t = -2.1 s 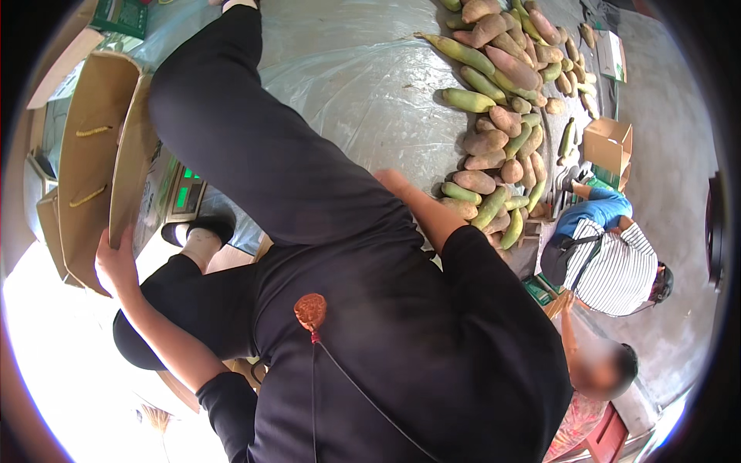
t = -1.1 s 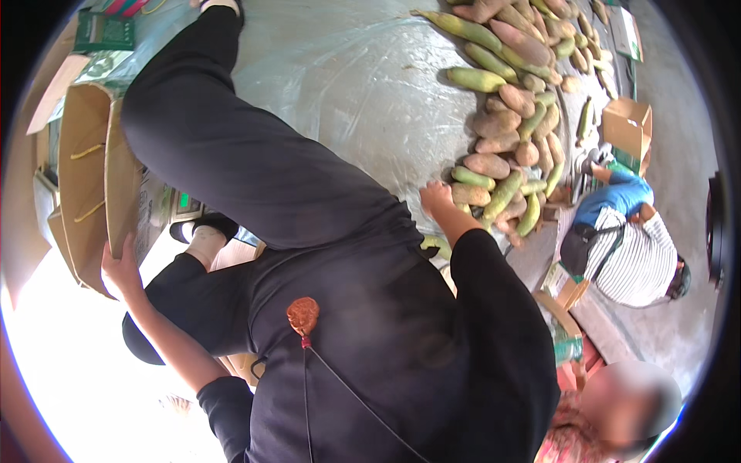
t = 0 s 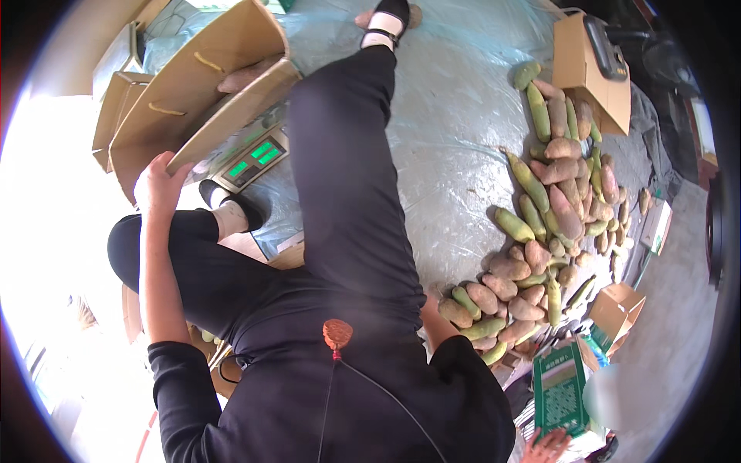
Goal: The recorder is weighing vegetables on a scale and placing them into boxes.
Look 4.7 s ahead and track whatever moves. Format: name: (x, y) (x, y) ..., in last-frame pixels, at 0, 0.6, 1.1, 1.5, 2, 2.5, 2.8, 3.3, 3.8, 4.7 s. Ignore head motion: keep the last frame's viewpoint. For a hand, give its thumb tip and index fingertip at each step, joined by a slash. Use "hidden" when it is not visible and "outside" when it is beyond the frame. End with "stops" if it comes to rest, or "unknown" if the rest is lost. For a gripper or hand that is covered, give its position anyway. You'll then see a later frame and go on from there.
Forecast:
cardboard gift box with yellow handles: (203, 102) (239, 94) (239, 96) (241, 96) (232, 91) (228, 98) (229, 92) (235, 95) (237, 93) (241, 98)
long brown radish: hidden (476, 231) (410, 11) (228, 108) stops
thick brown radish: hidden hidden hidden hidden (504, 269) (506, 271) (498, 255) (489, 266) (483, 238) outside
left hand: (188, 165)/(177, 162) (222, 155)/(214, 151) (224, 155)/(217, 152) (222, 153)/(214, 147) (217, 149)/(210, 143) (207, 149)/(200, 144) (204, 153)/(196, 149) (212, 153)/(207, 151) (217, 152)/(211, 149) (222, 150)/(218, 140)
right hand: (410, 303)/(415, 297) (483, 239)/(486, 226) (445, 25)/(451, 5) (333, 17)/(333, 10) (426, 223)/(426, 220) (486, 260)/(493, 249) (497, 253)/(502, 248) (488, 261)/(496, 261) (479, 244)/(490, 234) (258, 4)/outside

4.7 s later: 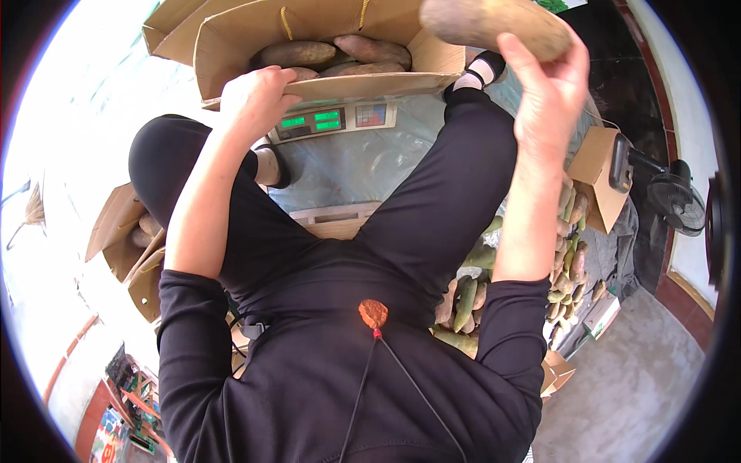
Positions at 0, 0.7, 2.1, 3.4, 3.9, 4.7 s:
thick brown radish: (496, 23) (365, 46) stops
long green radish: hidden hidden (463, 227) (468, 7) (334, 72) (334, 72)
left hand: (294, 97)/(291, 83) (298, 100)/(294, 79) (264, 60)/(261, 59) (242, 49)/(250, 49) (199, 43)/(220, 41) (231, 38)/(245, 39)
right hand: (514, 37)/(545, 15) (511, 75)/(524, 57) (445, 233)/(459, 237) (465, 42)/outside (367, 43)/outside (450, 21)/(453, 13)

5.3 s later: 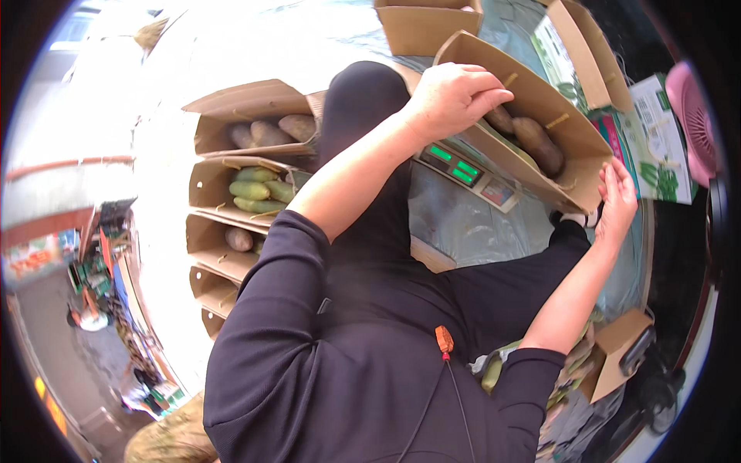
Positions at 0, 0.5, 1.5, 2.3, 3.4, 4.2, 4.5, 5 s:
cardboard box of green radishes: (245, 191) (245, 191) (246, 198) (253, 200) (268, 198) stops
left hand: (507, 99)/(499, 95) (269, 152)/(264, 145) (308, 214)/(297, 217) (299, 231)/(290, 236) (321, 144)/(307, 121) (316, 122)/(305, 121) (325, 45)/(317, 45) (441, 80)/(416, 85)
right hand: (610, 166)/(612, 159) (607, 157)/(609, 151) (602, 153)/(603, 145) (597, 157)/(597, 149) (606, 167)/(607, 160) (616, 176)/(619, 170) (607, 177)/(612, 174) (589, 185)/(593, 196)

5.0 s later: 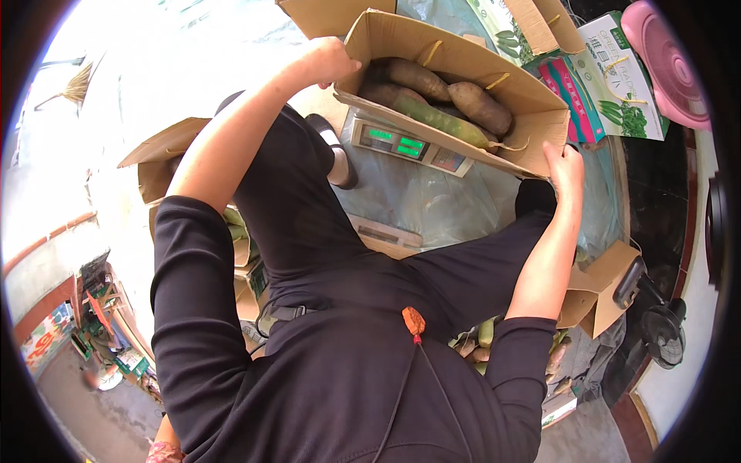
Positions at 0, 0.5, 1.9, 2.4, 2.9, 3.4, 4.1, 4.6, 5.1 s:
cardboard gift box with yellow handles: (452, 98) (449, 93) (348, 49) (230, 78) (228, 114) (196, 91) stops
cardboard gift box with yellow handles: hidden hidden hidden hidden hidden (554, 366) (554, 366) (589, 306) (570, 323)
left hand: (361, 65)/(336, 76) (353, 64)/(345, 72) (235, 49)/(237, 45) (149, 99)/(152, 93) (168, 128)/(163, 125) (294, 41)/(310, 21) (435, 137)/(442, 125) (431, 136)/(438, 124) (436, 149)/(442, 137)
right hand: (546, 142)/(552, 152) (549, 142)/(552, 144) (468, 59)/(469, 65) (290, 64)/(305, 68) (342, 83)/(345, 89) (459, 122)/(458, 123) (591, 205)/(592, 202) (587, 281)/(594, 281) (547, 341)/(550, 347)

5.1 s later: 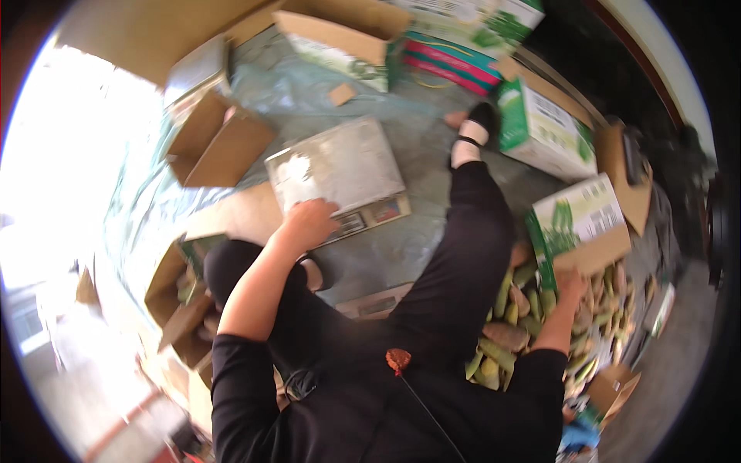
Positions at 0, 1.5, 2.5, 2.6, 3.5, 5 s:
cardboard gift box with yellow handles: (579, 229) (559, 137) (285, 184) (287, 186) (311, 181) (303, 179)
white and green printed box: (546, 125) (546, 125) (546, 125) (546, 125) (546, 125) (528, 124)
left hand: (330, 228)/(329, 212) (325, 232)/(318, 217) (314, 229)/(314, 203) (302, 226)/(301, 195) (294, 230)/(296, 212) (284, 239)/(290, 222)
right hand: (571, 262)/(578, 263) (586, 228)/(586, 215) (377, 181)/(367, 179) (375, 182)/(368, 180) (447, 273)/(447, 269) (485, 124)/(512, 118)

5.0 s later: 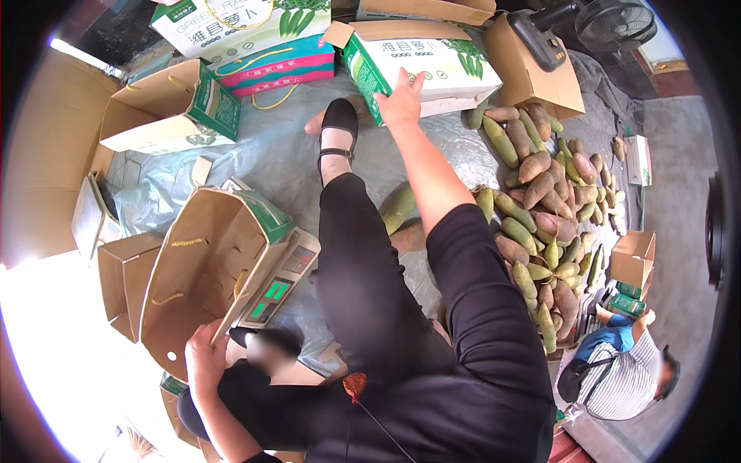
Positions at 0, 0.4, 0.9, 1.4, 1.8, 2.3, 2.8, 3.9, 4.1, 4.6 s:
white and green printed box: (423, 69) (418, 68) (414, 69) (415, 72) (408, 73) stops
short pinkish-brown radish: (459, 208) (459, 208) (459, 208) (459, 208) (459, 208) (459, 208) (461, 209) (204, 293) (210, 313) (216, 303)
right hand: (378, 95)/(407, 70) (383, 100)/(396, 69) (372, 108)/(384, 77) (378, 119)/(387, 88) (387, 172)/(388, 154) (434, 236)/(453, 232) (453, 206)/(457, 212) (214, 293)/(214, 272) (228, 310)/(213, 289) (234, 213)/(221, 183)

